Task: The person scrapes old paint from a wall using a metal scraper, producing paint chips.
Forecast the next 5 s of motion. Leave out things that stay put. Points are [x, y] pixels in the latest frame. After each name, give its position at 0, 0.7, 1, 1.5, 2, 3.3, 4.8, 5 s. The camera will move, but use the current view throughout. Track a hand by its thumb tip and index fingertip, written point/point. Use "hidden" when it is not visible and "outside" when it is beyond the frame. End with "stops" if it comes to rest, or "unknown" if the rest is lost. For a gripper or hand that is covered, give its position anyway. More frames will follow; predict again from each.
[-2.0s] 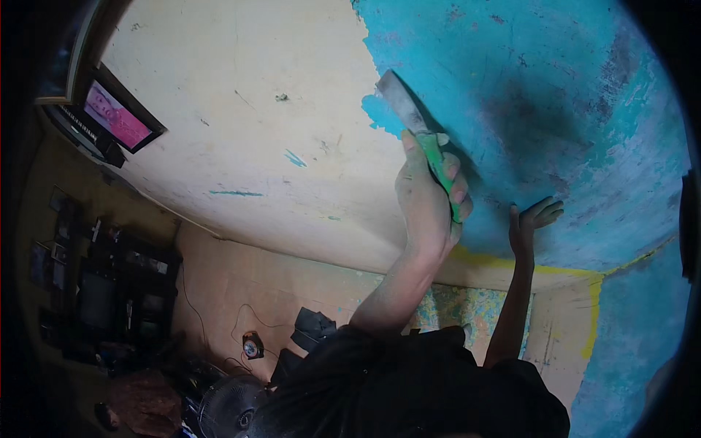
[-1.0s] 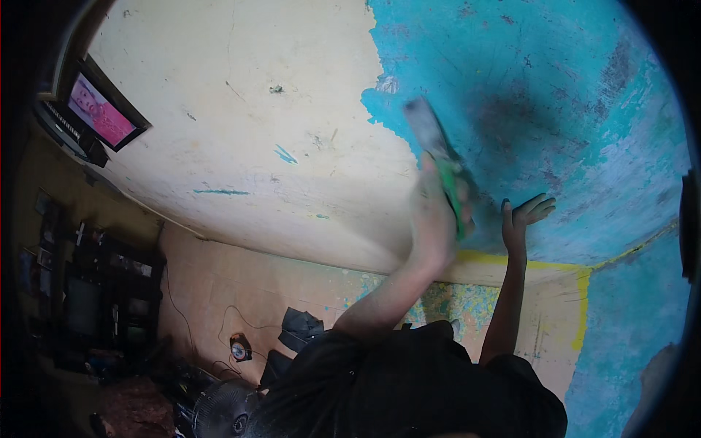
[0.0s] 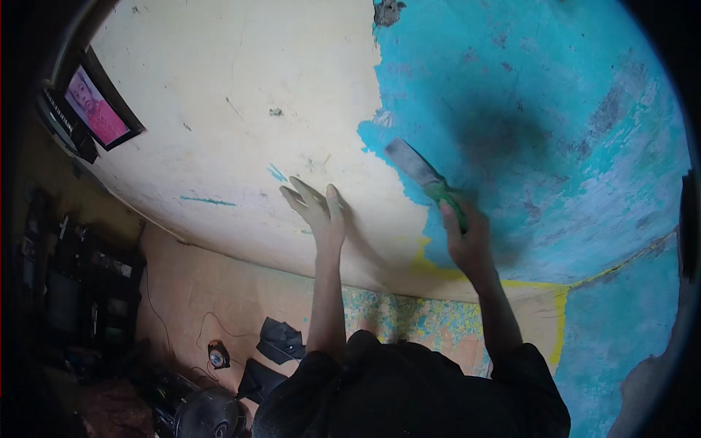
metal scraper with green handle: [432, 184] [420, 186] [414, 180] [413, 193] [410, 192] [417, 159] [412, 171] [414, 166]
left hand: [333, 188]/[290, 180] [286, 180]/[241, 167] [293, 180]/[245, 166] [293, 181]/[243, 168] [297, 180]/[246, 167] stops
right hand: [446, 210]/[444, 202] [425, 214]/[415, 214] [419, 204]/[415, 199] [411, 217]/[404, 211] [406, 215]/[406, 207] [415, 188]/[409, 189] [413, 195]/[395, 203] [413, 192]/[398, 196]

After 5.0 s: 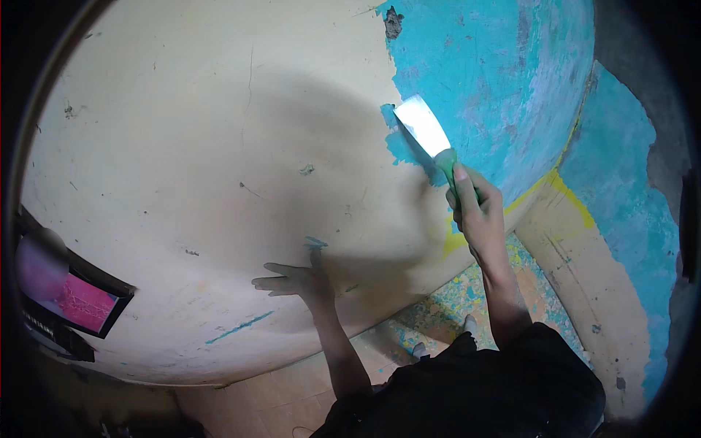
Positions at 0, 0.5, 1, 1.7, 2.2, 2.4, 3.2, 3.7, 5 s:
metal scraper with green handle: [441, 152] [433, 123] [436, 127] [436, 108] [422, 82] [418, 68] [418, 42] [354, 39] [414, 50]
right hand: [458, 169]/[442, 184] [451, 140]/[433, 152] [452, 140]/[434, 156] [457, 131]/[435, 142] [444, 101]/[426, 120] [444, 84]/[425, 96] [449, 46]/[446, 46] [387, 32]/[387, 24] [447, 45]/[446, 40]

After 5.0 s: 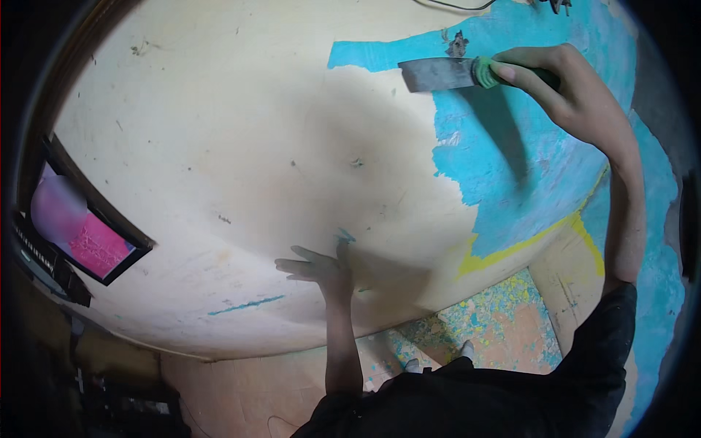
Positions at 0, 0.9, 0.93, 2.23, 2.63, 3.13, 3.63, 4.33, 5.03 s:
metal scraper with green handle: [474, 72] [475, 70] [481, 66] [494, 82] [477, 93] [468, 92] [478, 113] [472, 110] [470, 102]
right hand: [505, 74]/[502, 68] [515, 72]/[507, 56] [520, 70]/[512, 55] [522, 87]/[515, 71] [503, 98]/[496, 84] [497, 95]/[490, 82] [496, 120]/[489, 110] [500, 117]/[496, 108] [501, 105]/[497, 102]

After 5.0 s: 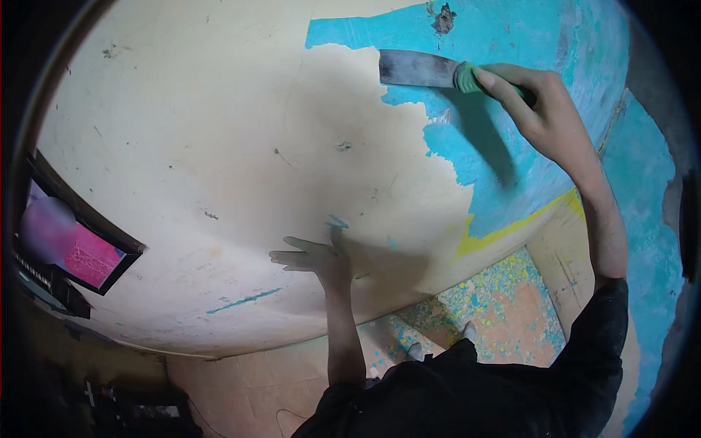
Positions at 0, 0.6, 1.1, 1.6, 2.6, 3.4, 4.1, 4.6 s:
metal scraper with green handle: [457, 76] [465, 61] [450, 55] [442, 58] [442, 45] [400, 48] [400, 96] [445, 53]
right hand: [491, 78]/[486, 75] [489, 66]/[483, 60] [475, 55]/[471, 47] [478, 60]/[474, 60] [473, 41]/[466, 33] [432, 47]/[427, 34] [427, 93]/[432, 89] [473, 54]/[462, 38]

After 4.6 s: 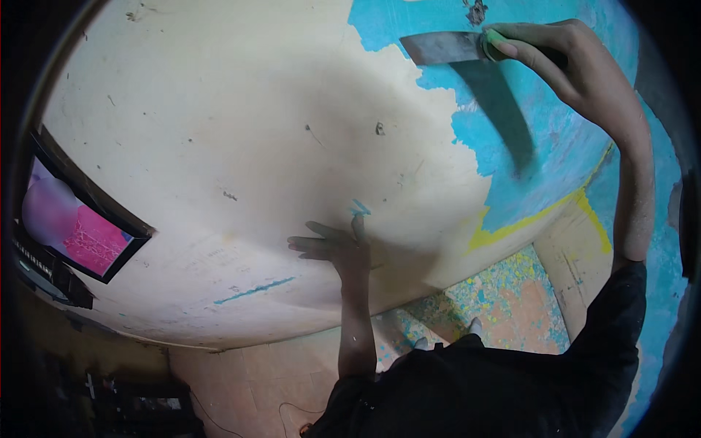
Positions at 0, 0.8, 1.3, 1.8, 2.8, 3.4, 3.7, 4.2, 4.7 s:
metal scraper with green handle: [483, 45] [489, 40] [474, 39] [478, 62] [483, 119] [532, 115] [525, 120] [518, 123] [498, 128]
right hand: [511, 48]/[498, 32] [505, 47]/[496, 37] [520, 40]/[504, 19] [491, 73]/[479, 60] [506, 129]/[497, 113] [549, 124]/[543, 111] [544, 125]/[537, 113] [536, 129]/[530, 117] [507, 138]/[499, 124]

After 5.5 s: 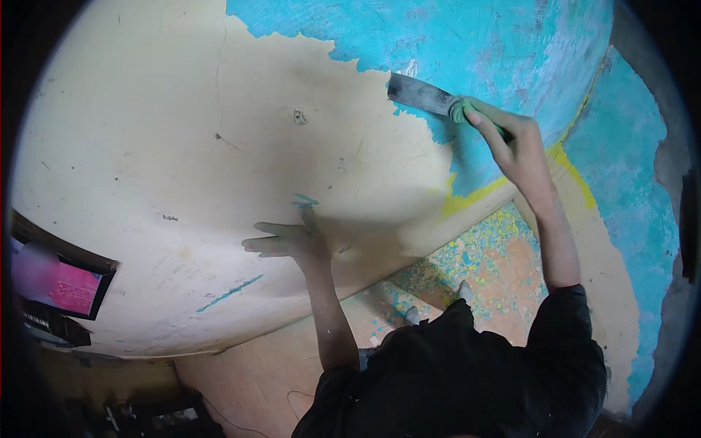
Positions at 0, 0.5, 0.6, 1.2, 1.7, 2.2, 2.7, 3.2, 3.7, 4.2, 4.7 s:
metal scraper with green handle: [452, 107] [451, 133] [447, 138] [454, 137] [440, 124] [441, 129] [445, 143] [456, 138] [437, 135] [436, 120] [411, 109]
right hand: [474, 121]/[471, 106] [467, 145]/[465, 129] [462, 150]/[460, 135] [466, 149]/[464, 135] [457, 139]/[452, 128] [459, 140]/[447, 146] [457, 153]/[444, 160] [467, 150]/[455, 150] [450, 145]/[443, 138] [448, 132]/[442, 122] [428, 122]/[421, 114]

